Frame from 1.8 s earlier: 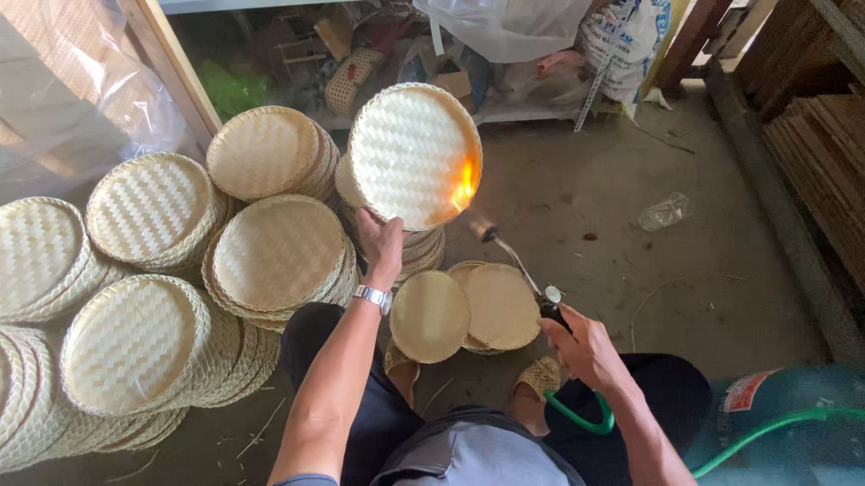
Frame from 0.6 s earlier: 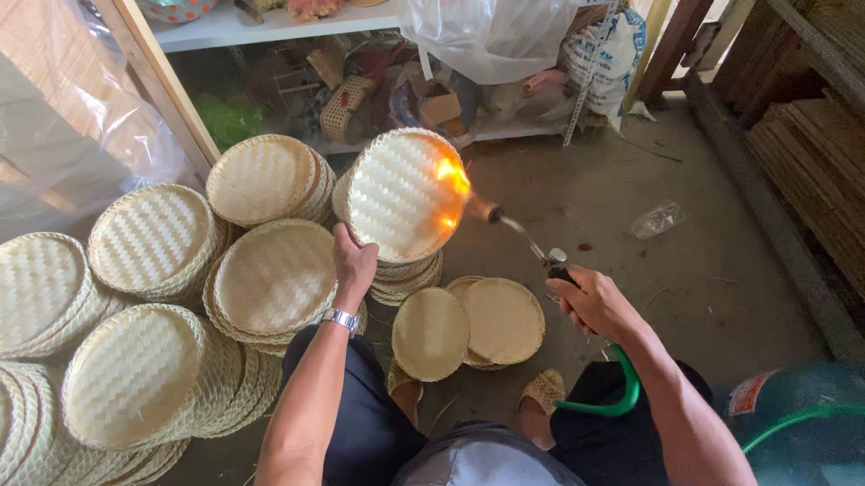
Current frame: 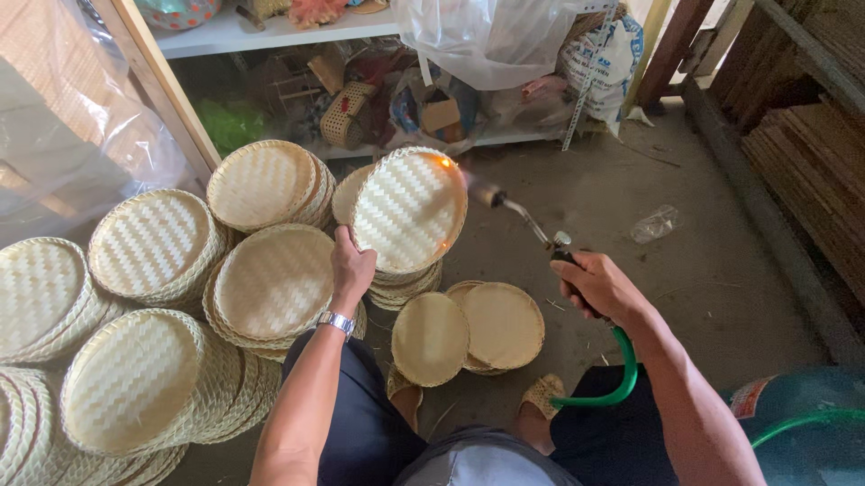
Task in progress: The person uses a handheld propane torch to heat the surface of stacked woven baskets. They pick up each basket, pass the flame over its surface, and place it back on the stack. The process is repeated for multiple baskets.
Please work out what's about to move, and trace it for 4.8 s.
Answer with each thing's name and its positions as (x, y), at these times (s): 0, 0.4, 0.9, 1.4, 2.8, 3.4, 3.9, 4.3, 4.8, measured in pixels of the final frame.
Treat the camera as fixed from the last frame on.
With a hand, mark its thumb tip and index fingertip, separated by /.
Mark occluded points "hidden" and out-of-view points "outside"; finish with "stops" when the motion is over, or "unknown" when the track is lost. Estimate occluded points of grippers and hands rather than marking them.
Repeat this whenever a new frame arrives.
propane torch with green hose: (551, 244) (544, 264) (522, 233) (508, 250) (572, 253) (578, 246) (581, 250) (520, 295) (531, 295)
round woven bamboo basket: (409, 211) (408, 214) (429, 221) (437, 228) (486, 241) (502, 294) (482, 298) (445, 221) (412, 198)
left hand: (365, 248)/(355, 233) (366, 249)/(356, 236) (385, 255)/(375, 241) (398, 258)/(390, 244) (456, 300)/(448, 278) (446, 244)/(436, 216) (437, 256)/(440, 245) (400, 242)/(395, 239) (370, 236)/(364, 234)
right hand: (556, 264)/(568, 291) (552, 284)/(558, 308) (534, 252)/(542, 277) (516, 271)/(525, 293) (549, 275)/(557, 284) (566, 286)/(574, 279) (573, 273)/(580, 289) (531, 318)/(540, 339) (541, 314)/(549, 332)

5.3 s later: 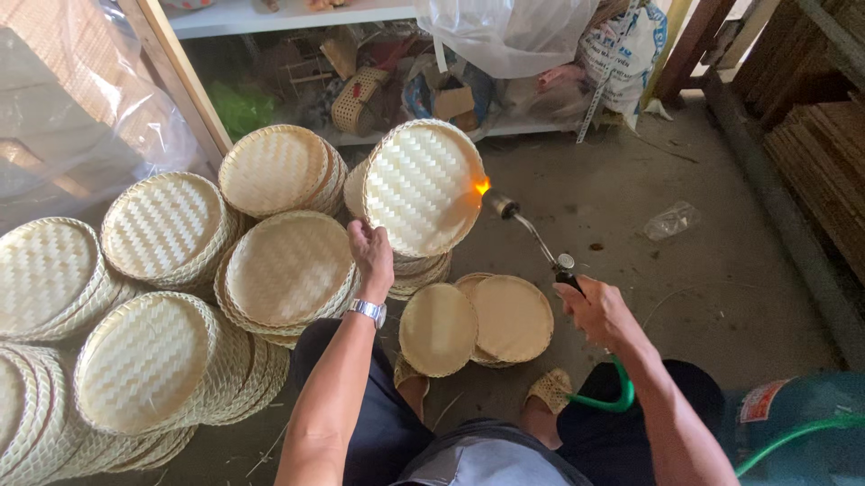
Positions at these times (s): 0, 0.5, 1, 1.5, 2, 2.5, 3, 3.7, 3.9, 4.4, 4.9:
propane torch with green hose: (554, 263) (564, 255) (570, 255) (570, 269) (572, 249) (581, 274) (635, 287) (576, 282) (563, 282) (550, 308) (558, 291)
round woven bamboo basket: (423, 188) (429, 199) (434, 212) (434, 220) (445, 231) (462, 243) (501, 265) (476, 227) (473, 225) (442, 187) (417, 176)
left hand: (381, 229)/(373, 227) (384, 233)/(377, 229) (386, 234)/(378, 225) (386, 235)/(378, 225) (397, 236)/(391, 225) (417, 241)/(423, 215) (469, 256)/(479, 242) (443, 219)/(450, 226) (436, 223)/(445, 224) (393, 207)/(400, 200) (358, 207)/(364, 193)
right hand: (559, 291)/(567, 312) (574, 274)/(582, 301) (578, 272)/(582, 304) (579, 277)/(582, 309) (579, 267)/(579, 296) (593, 297)/(590, 322) (644, 312)/(631, 325) (584, 309)/(584, 337) (571, 306)/(574, 337) (564, 328)/(572, 357) (570, 308)/(575, 337)

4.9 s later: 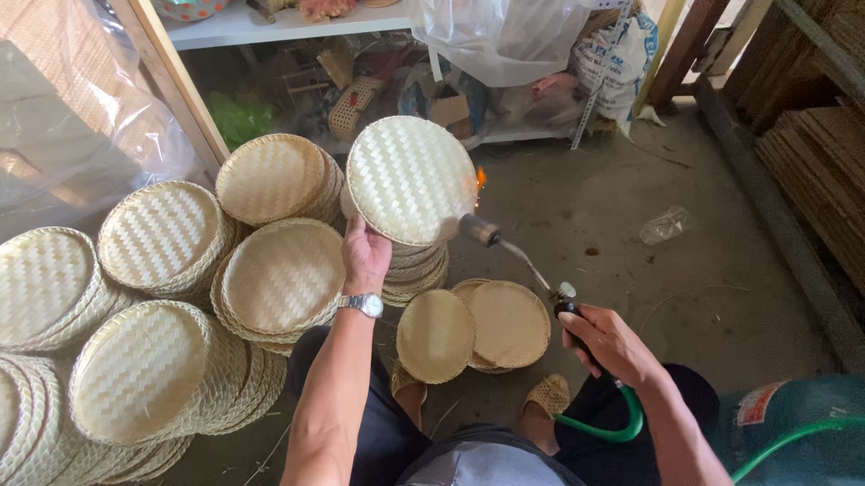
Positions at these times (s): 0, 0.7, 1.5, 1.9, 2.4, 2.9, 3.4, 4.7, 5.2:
propane torch with green hose: (553, 293) (572, 273) (581, 263) (577, 253) (564, 252) (540, 283) (550, 300) (589, 261) (575, 252)
round woven bamboo basket: (412, 180) (410, 181) (420, 212) (427, 222) (438, 224) (443, 201) (439, 197) (398, 196) (388, 190)
left hand: (354, 212)/(360, 198) (342, 204)/(347, 187) (354, 207)/(364, 203) (376, 212)/(388, 211) (401, 218)/(413, 216) (393, 208)/(405, 201) (382, 207)/(392, 196) (409, 237)/(413, 237) (446, 282)/(459, 260)
right hand: (565, 309)/(571, 339) (592, 291)/(595, 323) (598, 277)/(600, 308) (596, 271)/(597, 304) (579, 274)/(584, 306) (562, 301)/(573, 330) (571, 311)/(583, 338) (599, 283)/(595, 307) (584, 273)/(581, 294)

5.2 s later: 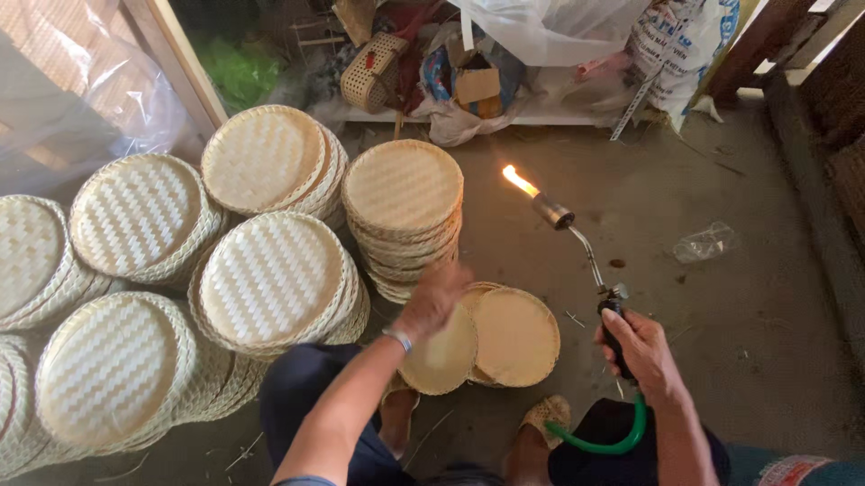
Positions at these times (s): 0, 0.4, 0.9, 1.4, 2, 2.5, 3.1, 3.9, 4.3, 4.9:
propane torch with green hose: (601, 288) (596, 284) (594, 285) (642, 298) (556, 309) (588, 303) (607, 318) (588, 345) (568, 330) (539, 356)
round woven bamboo basket: (441, 351) (429, 343) (426, 346) (467, 306) (469, 240) (451, 241) (443, 214) (427, 174) (422, 169) (415, 169)
left hand: (449, 296)/(465, 273) (466, 358)/(479, 348) (458, 356)/(456, 352) (436, 289)/(426, 288) (416, 246)/(414, 257) (399, 248)/(387, 258) (384, 236)/(390, 241) (376, 226)/(377, 236) (378, 231)/(383, 230) (379, 233)/(383, 237)
right hand: (609, 315)/(602, 338) (602, 309)/(593, 333) (599, 311)/(592, 335) (640, 326)/(629, 348) (563, 347)/(566, 370) (597, 340)/(602, 371) (612, 351)/(616, 383) (595, 380)/(595, 411) (575, 361)/(578, 391) (553, 384)/(557, 416)

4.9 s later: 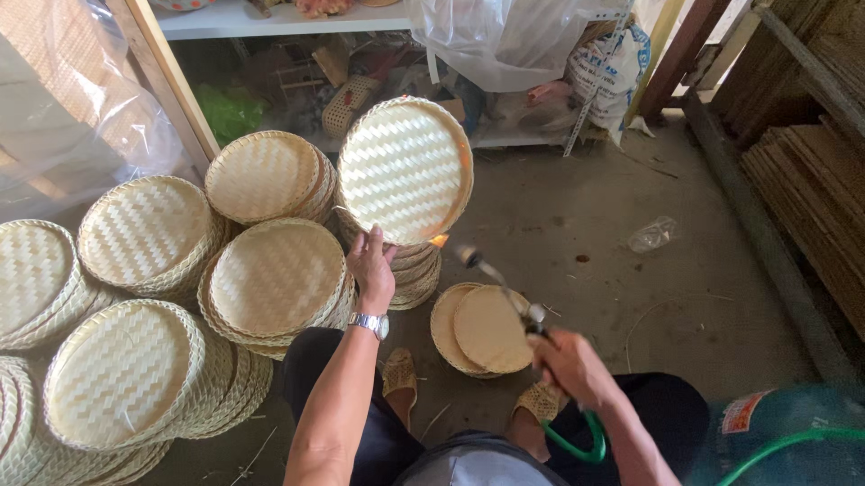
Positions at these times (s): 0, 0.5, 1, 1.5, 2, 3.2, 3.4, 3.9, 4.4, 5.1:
propane torch with green hose: (522, 313) (515, 239) (577, 265) (581, 255) (592, 254) (532, 286) (530, 291) (538, 282) (546, 280) (568, 305)
round woven bamboo basket: (404, 171) (445, 211) (450, 217) (492, 243) (503, 307) (442, 254) (446, 253) (451, 247) (434, 245) (418, 224)
left hand: (376, 228)/(379, 234) (401, 250)/(403, 260) (442, 279)/(441, 272) (478, 312)/(476, 302) (450, 267)/(444, 238) (405, 246)/(406, 238) (401, 245)/(402, 240) (400, 246)/(401, 241) (385, 239)/(386, 230) (360, 235)/(362, 231)
right hand: (535, 334)/(542, 361) (524, 268)/(527, 291) (553, 284)/(552, 294) (549, 281)/(558, 285) (572, 294)/(578, 286) (540, 313)/(544, 333) (542, 314)/(548, 338) (551, 306)/(555, 333) (560, 304)/(569, 335) (578, 323)/(584, 353)

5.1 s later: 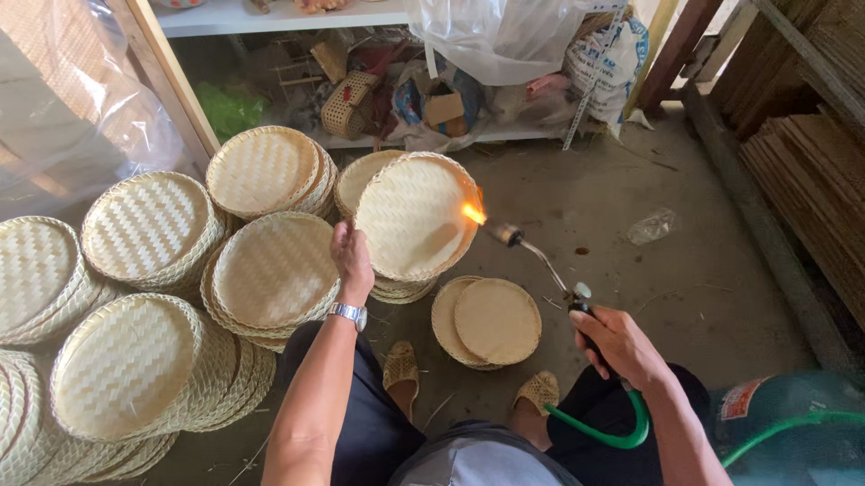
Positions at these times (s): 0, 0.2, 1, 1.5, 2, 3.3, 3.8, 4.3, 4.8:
propane torch with green hose: (566, 292) (567, 268) (573, 253) (617, 276) (628, 296) (561, 274) (588, 270) (590, 294) (556, 265)
round woven bamboo basket: (418, 216) (420, 212) (427, 212) (496, 298) (491, 268) (434, 230) (427, 225) (419, 207) (445, 214)
left hand: (359, 227)/(362, 224) (361, 229)/(364, 226) (373, 233)/(361, 214) (474, 297)/(474, 265) (486, 265)/(478, 267) (396, 226)/(405, 222) (363, 218)/(372, 213) (346, 220)/(359, 208) (385, 224)/(395, 217)
right hand: (577, 309)/(583, 339) (575, 293)/(582, 322) (578, 275)/(580, 303) (617, 298)/(611, 319) (628, 318)/(620, 338) (579, 297)/(584, 326) (605, 293)/(610, 324) (606, 315)/(605, 344) (563, 284)/(571, 314)

